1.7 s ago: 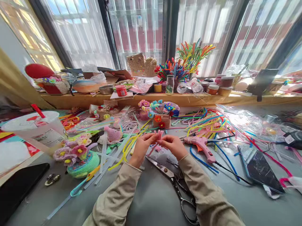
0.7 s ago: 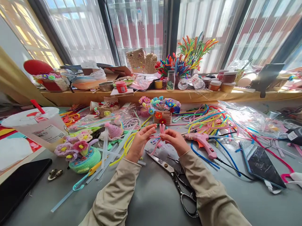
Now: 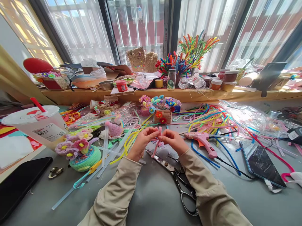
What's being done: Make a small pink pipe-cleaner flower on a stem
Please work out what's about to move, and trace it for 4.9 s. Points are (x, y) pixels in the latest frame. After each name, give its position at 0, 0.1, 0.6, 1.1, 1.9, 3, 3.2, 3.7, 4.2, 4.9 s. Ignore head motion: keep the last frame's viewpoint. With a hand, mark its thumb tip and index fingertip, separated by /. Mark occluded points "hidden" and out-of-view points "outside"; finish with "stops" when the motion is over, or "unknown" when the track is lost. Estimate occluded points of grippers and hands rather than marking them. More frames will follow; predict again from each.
left hand: (159, 133)/(158, 132) (159, 132)/(158, 132) (159, 132)/(158, 133) (158, 131)/(156, 133) (162, 137)/(161, 133) (163, 138)/(161, 138) (163, 140)/(162, 138) (163, 142)/(162, 141) stops
right hand: (159, 137)/(163, 141) (160, 137)/(163, 141) (159, 136)/(163, 140) (160, 136)/(163, 140) (165, 131)/(167, 134) (161, 135)/(163, 139) (161, 134)/(163, 139) (160, 135)/(164, 139) (161, 136)/(161, 138) (161, 138)/(161, 138)

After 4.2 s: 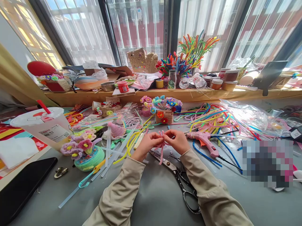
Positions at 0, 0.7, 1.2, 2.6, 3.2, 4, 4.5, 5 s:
pink pipe-cleaner bundle: (163, 138) (162, 138) (161, 136) (164, 136) (166, 143) (163, 136) (164, 133) (168, 130)
left hand: (166, 139)/(161, 141) (166, 140)/(162, 141) (164, 135)/(160, 136) (165, 138)/(165, 138) (169, 150)/(166, 152) (164, 135)/(164, 137) (163, 134)/(163, 133) (163, 134)/(164, 134)
right hand: (163, 136)/(163, 137) (163, 138)/(163, 138) (166, 133)/(165, 133) (164, 133)/(164, 135) (165, 139)/(165, 143) (166, 130)/(167, 133) (165, 133)/(164, 136) (169, 129)/(171, 133)

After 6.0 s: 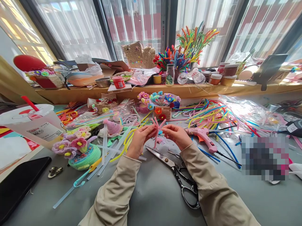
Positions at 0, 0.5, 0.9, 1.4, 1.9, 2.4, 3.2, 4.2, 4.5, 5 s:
right hand: (163, 131)/(163, 131) (166, 127)/(166, 125) (166, 126)/(165, 126) (162, 128)/(163, 128) (163, 129)/(160, 127) (162, 131)/(159, 129) stops

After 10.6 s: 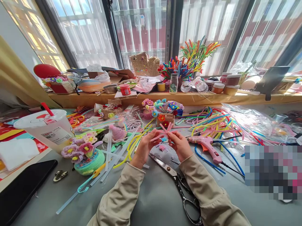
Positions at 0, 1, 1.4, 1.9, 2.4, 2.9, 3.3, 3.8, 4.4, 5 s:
pink pipe-cleaner bundle: (167, 132) (162, 136) (163, 136) (165, 141) (160, 134) stops
left hand: (156, 132)/(163, 132) (163, 137)/(165, 138) (165, 138)/(166, 139) (169, 145)/(169, 148) (159, 134)/(160, 135) stops
right hand: (169, 133)/(170, 135) (168, 134)/(167, 135) (169, 134)/(168, 134) (168, 136)/(167, 137) (166, 138)/(164, 133) (167, 135)/(165, 134) (167, 134)/(168, 135) (166, 135)/(167, 134) (167, 137)/(163, 134) (166, 138)/(163, 134)

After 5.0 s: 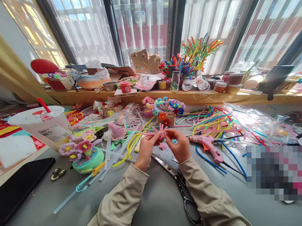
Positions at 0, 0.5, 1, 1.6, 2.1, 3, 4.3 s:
right hand: (167, 137)/(164, 132) (165, 139)/(162, 139) (166, 137)/(164, 136) stops

